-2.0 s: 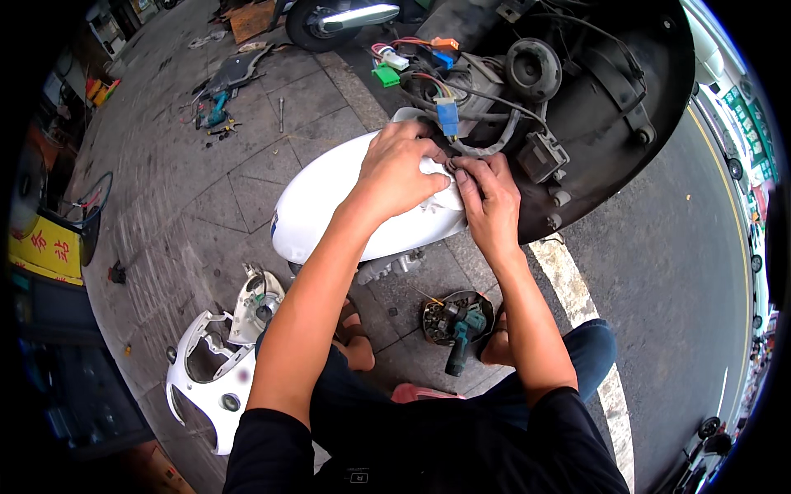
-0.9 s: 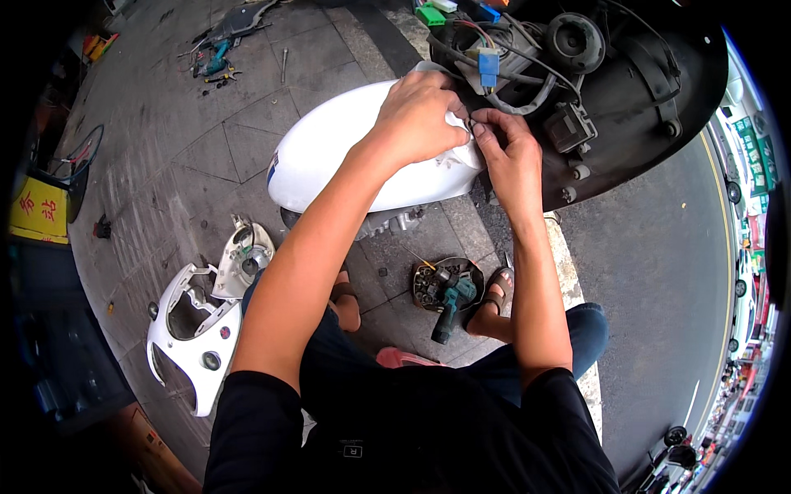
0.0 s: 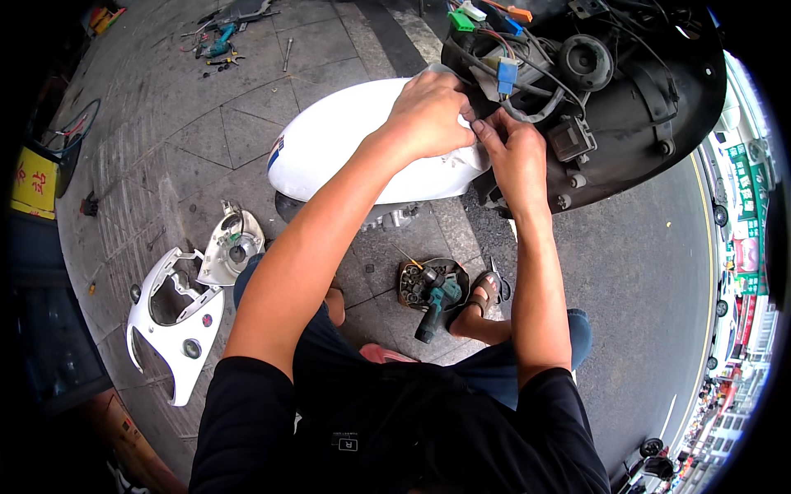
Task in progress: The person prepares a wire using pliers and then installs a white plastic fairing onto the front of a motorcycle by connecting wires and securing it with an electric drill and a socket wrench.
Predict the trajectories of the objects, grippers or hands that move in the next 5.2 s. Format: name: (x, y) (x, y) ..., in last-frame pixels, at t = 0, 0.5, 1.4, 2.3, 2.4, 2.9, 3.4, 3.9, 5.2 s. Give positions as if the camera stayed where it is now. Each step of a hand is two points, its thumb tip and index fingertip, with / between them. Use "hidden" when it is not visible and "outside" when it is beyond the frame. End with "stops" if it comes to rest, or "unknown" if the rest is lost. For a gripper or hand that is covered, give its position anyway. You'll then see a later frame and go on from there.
white plastic front fender: (362, 143) (363, 143) (366, 142) (367, 141) (369, 142) (369, 141) (374, 143) stops
right hand: (482, 125)/(492, 127) (482, 124)/(490, 122) (480, 123)/(487, 121) (476, 126)/(485, 120) (477, 126)/(485, 124) (479, 125)/(488, 118) (476, 127)/(481, 120) stops

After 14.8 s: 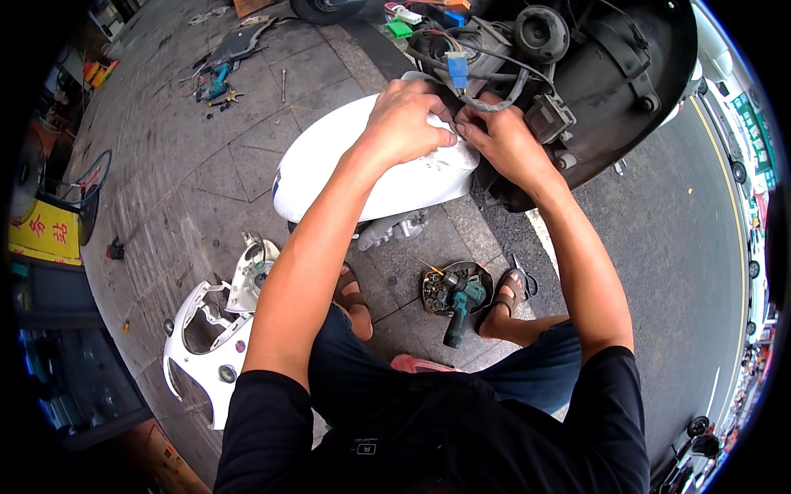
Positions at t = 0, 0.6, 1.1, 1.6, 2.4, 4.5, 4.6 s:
white plastic front fender: (363, 159) (363, 159) (370, 159) (376, 163) (378, 164) (390, 165) (390, 164)
left hand: (447, 141)/(440, 117) (445, 140)/(439, 118) (444, 140)/(436, 118) (441, 138)/(434, 115) (439, 139)/(436, 117) (427, 132)/(420, 104) (426, 133)/(419, 106)
right hand: (460, 126)/(464, 121) (460, 126)/(464, 120) (456, 127)/(458, 118) (453, 125)/(462, 122) (455, 126)/(453, 113) (446, 300)/(449, 284) (447, 300)/(450, 284)

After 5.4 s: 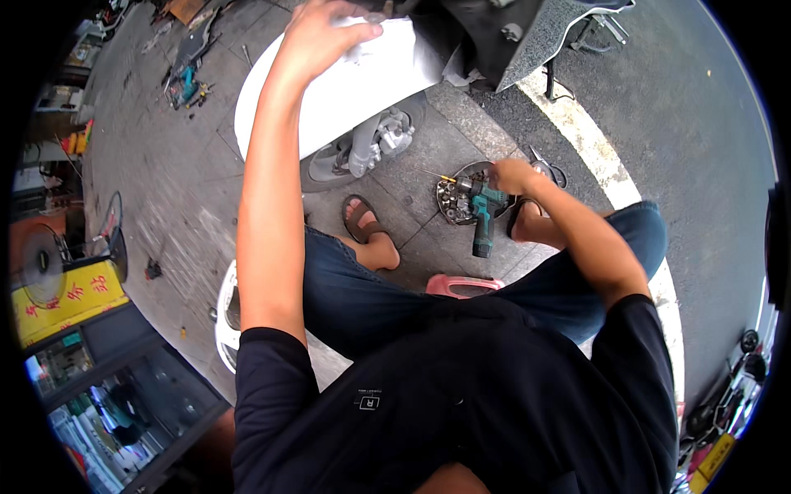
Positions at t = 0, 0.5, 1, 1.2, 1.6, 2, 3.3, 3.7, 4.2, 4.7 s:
teal cordless drill: (486, 204) (481, 199) (475, 169) (553, 72) hidden hidden hidden hidden outside outside
white plastic front fender: (331, 84) (317, 84) (315, 85) (313, 89) (312, 87) (314, 86) (317, 85) (326, 85) (323, 81) (320, 80)
left hand: (374, 34)/(356, 19) (382, 42)/(365, 22) (386, 39)/(373, 22) (390, 38)/(376, 20) (390, 34)/(378, 19) (391, 32)/(380, 19) (385, 34)/(373, 19) (375, 35)/(361, 16) (373, 36)/(364, 17) (373, 39)/(368, 19)
right hand: (489, 186)/(493, 182) (477, 216)/(487, 215) (518, 192)/(518, 189) (611, 157)/(609, 121) unknown

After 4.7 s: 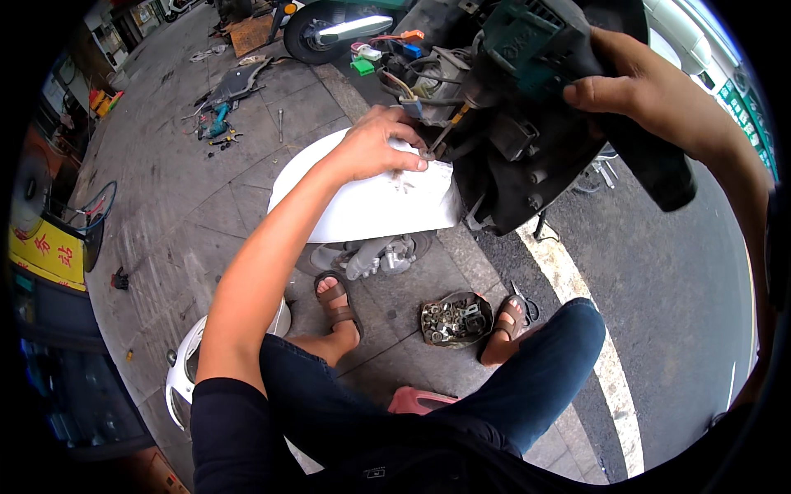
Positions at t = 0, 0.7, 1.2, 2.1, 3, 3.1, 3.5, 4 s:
teal cordless drill: (550, 64) (553, 54) (548, 51) (554, 50) (562, 53) (561, 52) (559, 52) (555, 53)
metal screw with washer: (428, 156) (413, 149) (414, 138) (404, 121) stops
right hand: (565, 92)/(567, 52) (560, 74)/(578, 45) (555, 68)/(577, 41) (542, 65)/(568, 41) (540, 60)/(563, 41) (540, 60)/(564, 41) stops

